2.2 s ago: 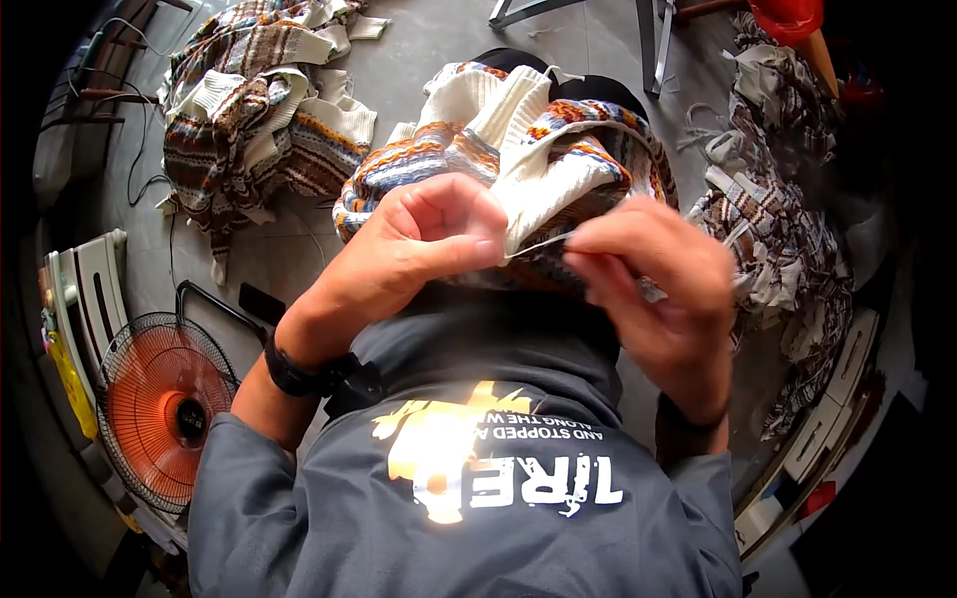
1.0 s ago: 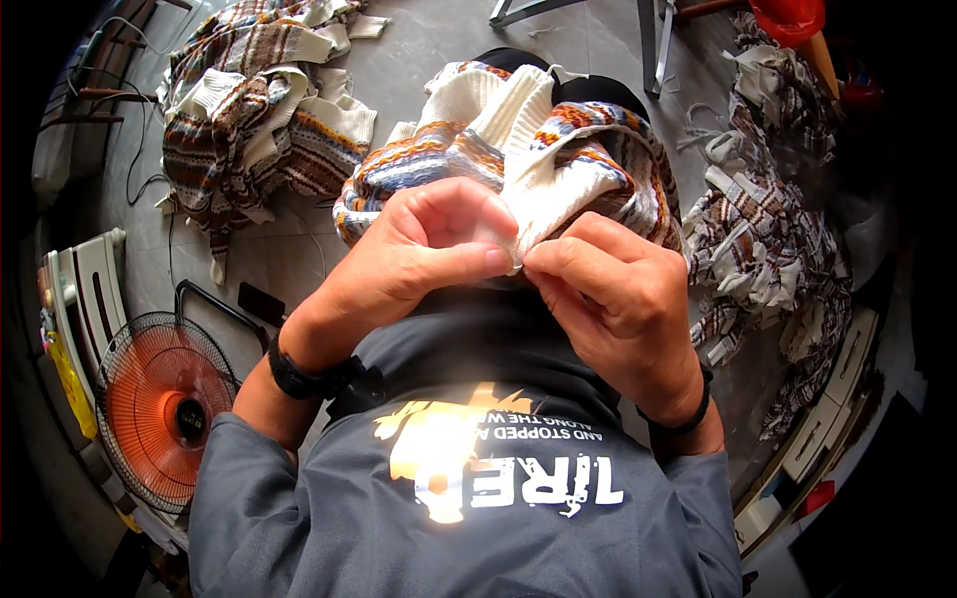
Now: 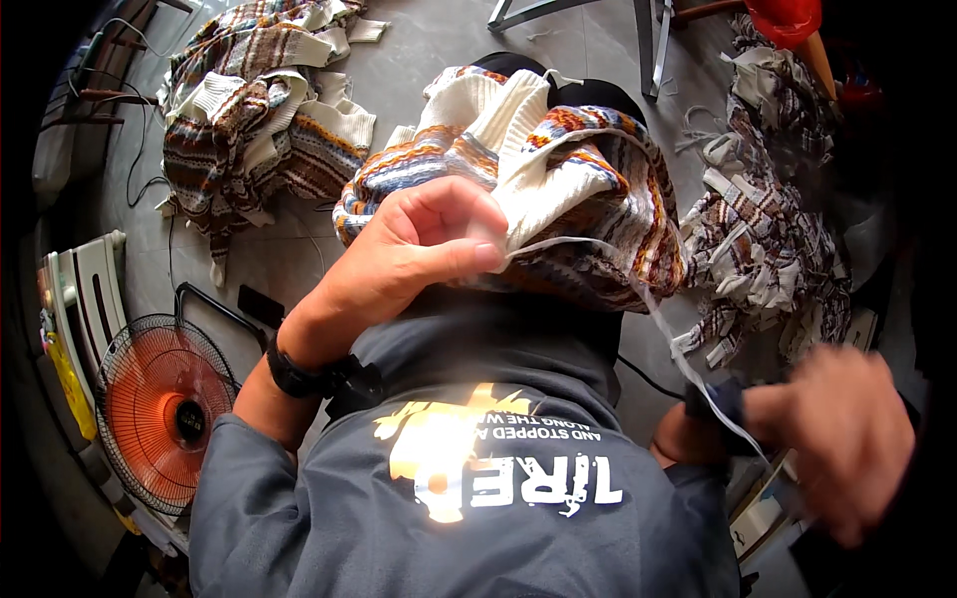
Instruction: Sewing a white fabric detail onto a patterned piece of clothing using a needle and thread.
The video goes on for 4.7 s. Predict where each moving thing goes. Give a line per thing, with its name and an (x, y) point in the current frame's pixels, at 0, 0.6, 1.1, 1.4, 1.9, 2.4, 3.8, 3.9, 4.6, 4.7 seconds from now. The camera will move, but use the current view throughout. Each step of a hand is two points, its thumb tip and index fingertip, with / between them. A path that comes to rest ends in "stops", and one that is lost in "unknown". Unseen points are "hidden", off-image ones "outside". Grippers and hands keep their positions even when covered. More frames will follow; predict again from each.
sewing needle with white thread: (775, 472) (519, 261) (518, 266) (519, 265) (509, 247) hidden (519, 261) (517, 259) (807, 552) (705, 377)
right hand: (733, 409)/(742, 417) (540, 270)/(534, 258) (533, 270)/(529, 260) (535, 270)/(535, 261) (528, 251)/(526, 249) unknown

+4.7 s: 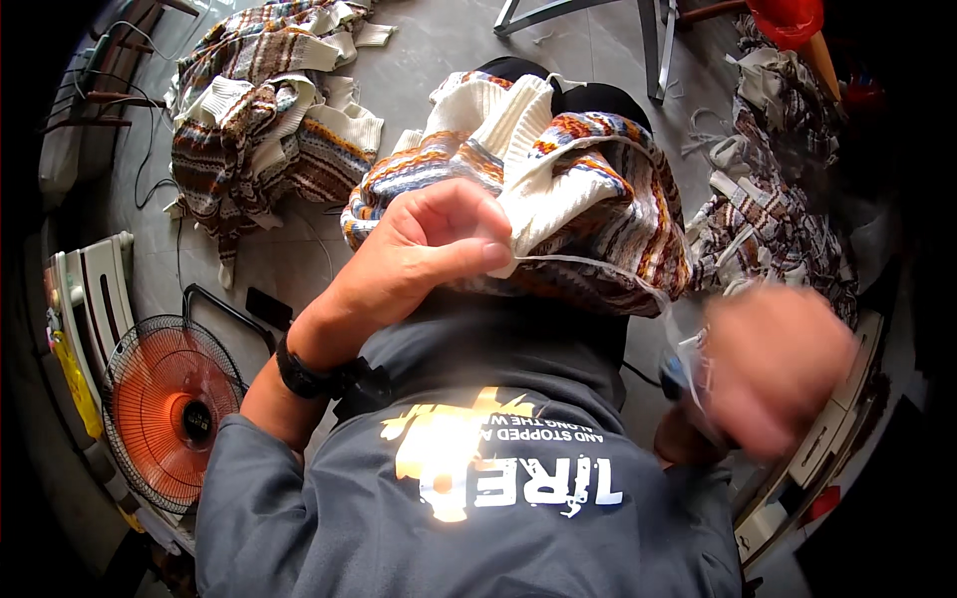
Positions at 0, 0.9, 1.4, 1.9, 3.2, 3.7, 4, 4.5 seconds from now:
sewing needle with white thread: (706, 381) (524, 259) (517, 238) (787, 470) (520, 252) (816, 546) (528, 252) (526, 250)
right hand: (729, 455)/(731, 467) (552, 267)/(545, 257) (544, 246)/(549, 252) (852, 468)/(832, 474) (529, 263)/(533, 253) unknown

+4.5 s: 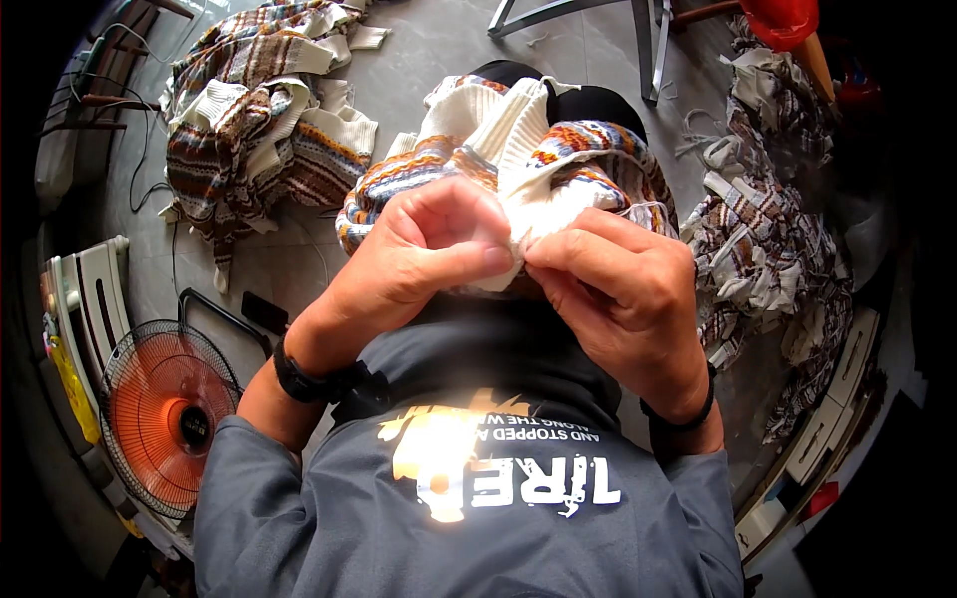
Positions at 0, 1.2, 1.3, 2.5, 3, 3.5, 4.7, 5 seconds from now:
sewing needle with white thread: (522, 256) (524, 259) (524, 258) (523, 259) (514, 245) (807, 555) (531, 255) (528, 254)
right hand: (545, 265)/(540, 256) (548, 271)/(541, 261) (546, 269)/(538, 259) (549, 268)/(547, 265) (522, 254)/(527, 249) (790, 564)/(786, 566) (554, 262)/(550, 252) (552, 262)/(548, 253)

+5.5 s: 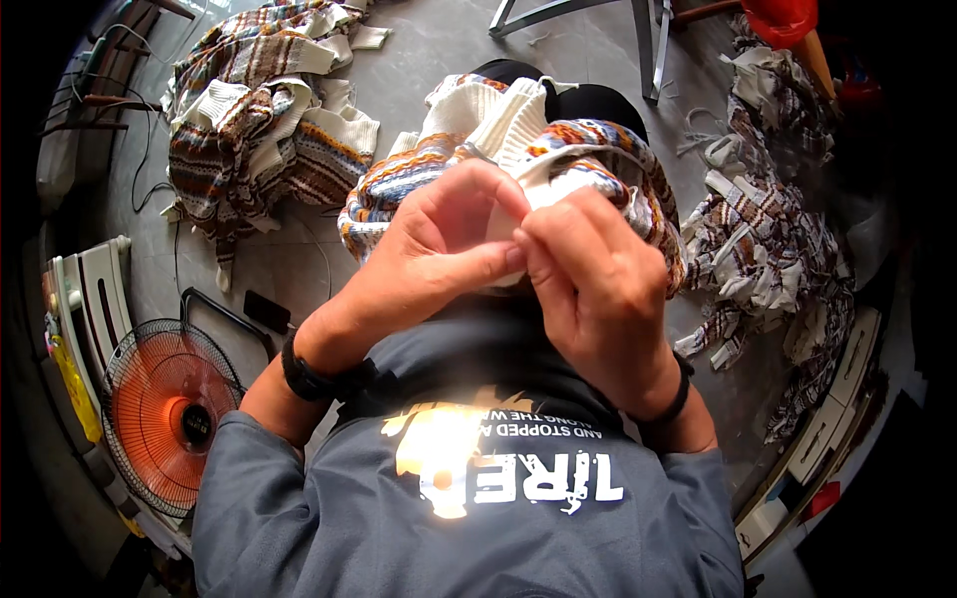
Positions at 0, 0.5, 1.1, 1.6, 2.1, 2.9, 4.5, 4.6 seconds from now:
sewing needle with white thread: (520, 229) (775, 495) (533, 244) (534, 249) (533, 253) (534, 256) (550, 246) (540, 246)
left hand: (523, 257)/(527, 218) (504, 235)/(511, 209) unknown

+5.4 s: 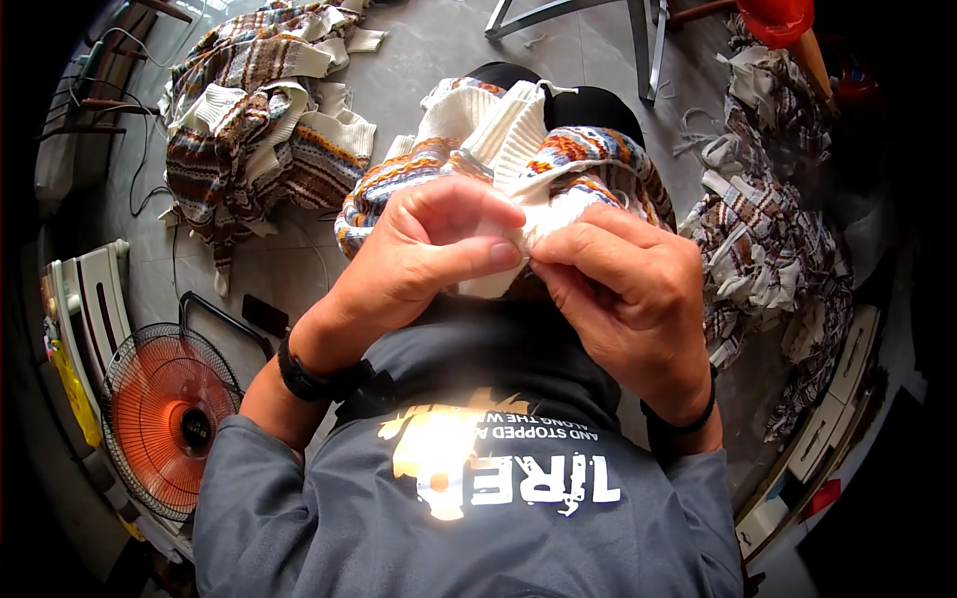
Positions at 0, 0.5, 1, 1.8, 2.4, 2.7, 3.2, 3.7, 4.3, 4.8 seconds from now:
patterned knit sweater with white ribbed trim: (516, 185) (516, 180) (516, 190) (513, 185) (513, 185) (512, 185) (518, 180) (519, 196) (562, 163) (511, 182)
sewing needle with white thread: (528, 254) (521, 238) (525, 244) (531, 253) (533, 256) (531, 255) (524, 237) (825, 521) (692, 83) (516, 106)
left hand: (503, 259)/(515, 211) (518, 267)/(524, 217) (495, 242)/(506, 215) (500, 252)/(513, 211) (504, 251)/(518, 214) (504, 252)/(518, 215) (518, 268)/(526, 219) (498, 237)/(520, 190) (583, 237)/(629, 201) (506, 241)/(531, 216)
right hand: (552, 262)/(549, 254) (536, 248)/(541, 244) unknown

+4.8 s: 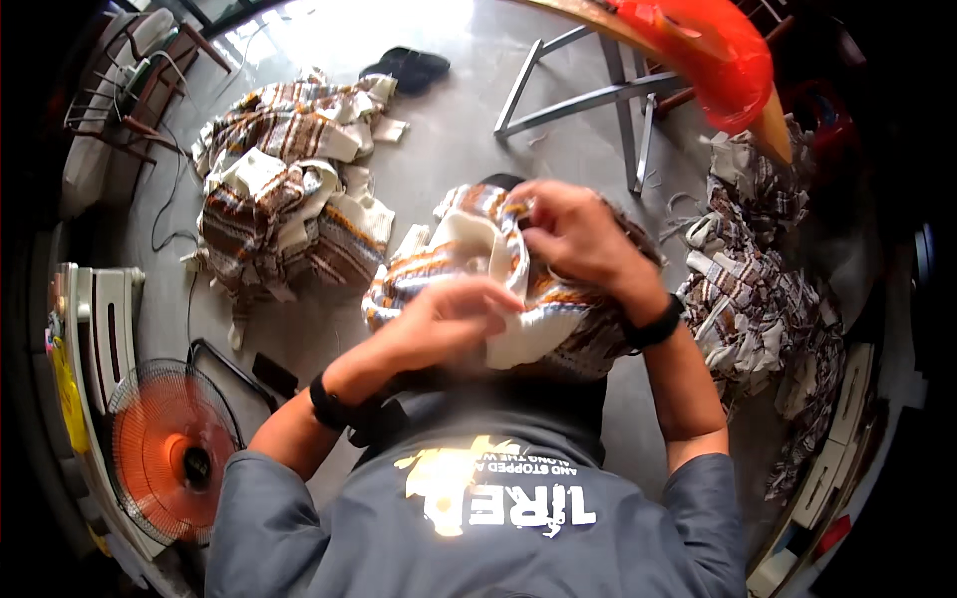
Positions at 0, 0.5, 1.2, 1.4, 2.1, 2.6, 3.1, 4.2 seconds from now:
patterned knit sweater with white ribbed trim: (511, 277) (554, 274) (510, 269) (511, 271) (512, 274) (510, 275) (501, 272) (500, 275)
sewing needle with white thread: (517, 214) (395, 504) (551, 482) (528, 459) (748, 288) (682, 269) (520, 308) (494, 326)
left hand: (506, 322)/(526, 303) (478, 281)/(496, 256) (480, 290)/(499, 256) (484, 279)/(503, 250) (490, 327)/(505, 276) (482, 305)/(496, 267) (471, 314)/(487, 279) (478, 326)/(494, 290)
right hand: (532, 224)/(516, 195) (403, 560)/(407, 528) outside/(413, 573) outside (804, 288)/(801, 285) (714, 256)/(708, 258) (519, 299)/(524, 298) (503, 328)/(502, 322)

